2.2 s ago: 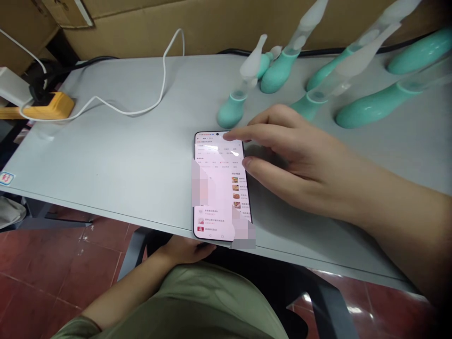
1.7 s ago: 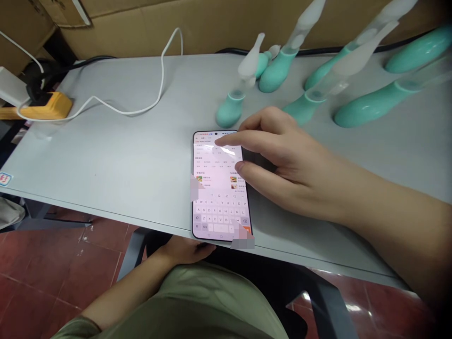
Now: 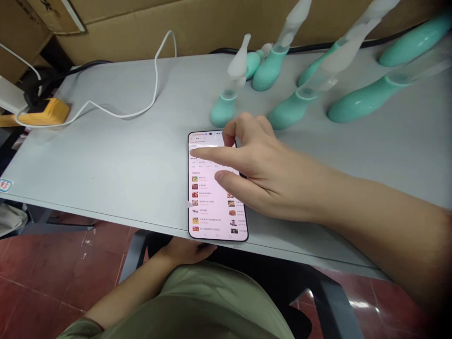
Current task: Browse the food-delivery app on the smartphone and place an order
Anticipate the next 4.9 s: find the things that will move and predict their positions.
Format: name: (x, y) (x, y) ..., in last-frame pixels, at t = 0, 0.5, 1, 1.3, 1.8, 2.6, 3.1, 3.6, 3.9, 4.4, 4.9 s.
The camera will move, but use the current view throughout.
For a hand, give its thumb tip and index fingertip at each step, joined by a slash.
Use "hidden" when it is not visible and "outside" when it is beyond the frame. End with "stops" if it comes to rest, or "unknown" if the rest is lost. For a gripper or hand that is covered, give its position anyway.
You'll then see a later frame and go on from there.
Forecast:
left hand: (214, 247)/(221, 227) (212, 246)/(217, 234) (211, 247)/(216, 236) (212, 247)/(219, 232) stops
right hand: (217, 172)/(191, 159) (238, 149)/(220, 150) (235, 152)/(220, 146) (235, 154)/(221, 147) (236, 155)/(222, 150) (238, 168)/(216, 169) (238, 167)/(217, 169) (237, 177)/(212, 178) (235, 176)/(214, 178) (239, 177)/(216, 183) (239, 172)/(214, 172)

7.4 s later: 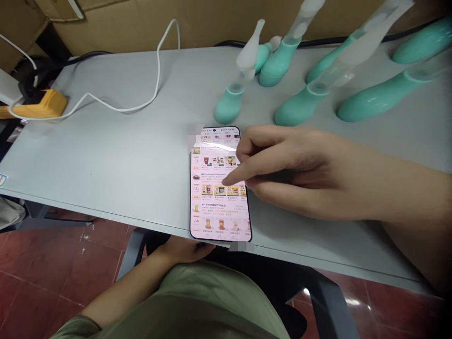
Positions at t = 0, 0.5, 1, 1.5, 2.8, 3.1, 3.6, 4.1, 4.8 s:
right hand: (248, 175)/(219, 185) (244, 173)/(216, 176) (245, 175)/(221, 178) (247, 176)/(218, 179) (249, 171)/(218, 176) (247, 172)/(217, 174) (248, 170)/(217, 174) stops

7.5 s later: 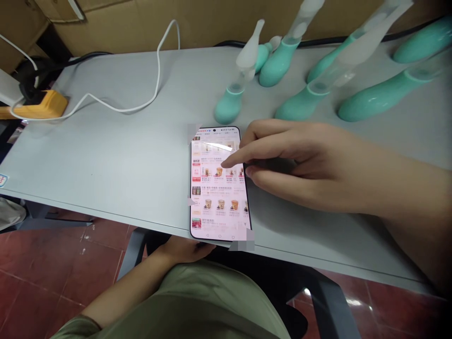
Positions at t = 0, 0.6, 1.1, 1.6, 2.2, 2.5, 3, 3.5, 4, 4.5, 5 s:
right hand: (250, 167)/(221, 169) (248, 171)/(219, 176) (249, 171)/(220, 174) (249, 170)/(220, 170) (247, 163)/(217, 149) (245, 166)/(220, 164) (243, 164)/(216, 154) (248, 165)/(219, 163) (246, 165)/(218, 164) (247, 165)/(219, 163) (245, 164)/(220, 154)

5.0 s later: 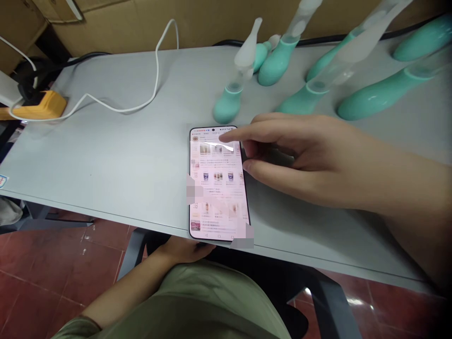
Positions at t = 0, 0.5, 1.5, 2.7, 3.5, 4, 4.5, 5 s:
right hand: (244, 163)/(219, 153) (247, 164)/(220, 159) (245, 166)/(219, 166) (248, 165)/(218, 157) (245, 168)/(217, 169) (244, 166)/(219, 162) (246, 167)/(217, 162) (247, 169)/(219, 166)

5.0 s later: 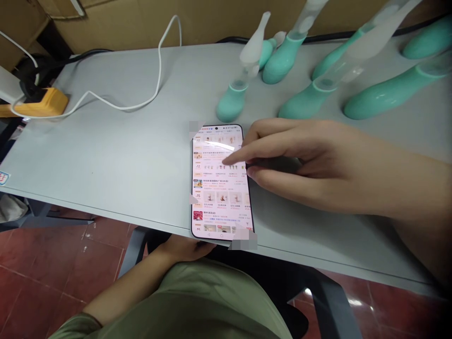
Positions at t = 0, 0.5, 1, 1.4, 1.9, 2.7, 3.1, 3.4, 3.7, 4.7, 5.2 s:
right hand: (251, 169)/(222, 166) (247, 166)/(219, 160) (250, 170)/(221, 172) (249, 167)/(220, 163) (252, 166)/(223, 162) (248, 164)/(221, 160) (250, 162)/(224, 162) (249, 162)/(222, 156) (250, 164)/(222, 161) (250, 164)/(221, 160) (250, 162)/(222, 157)

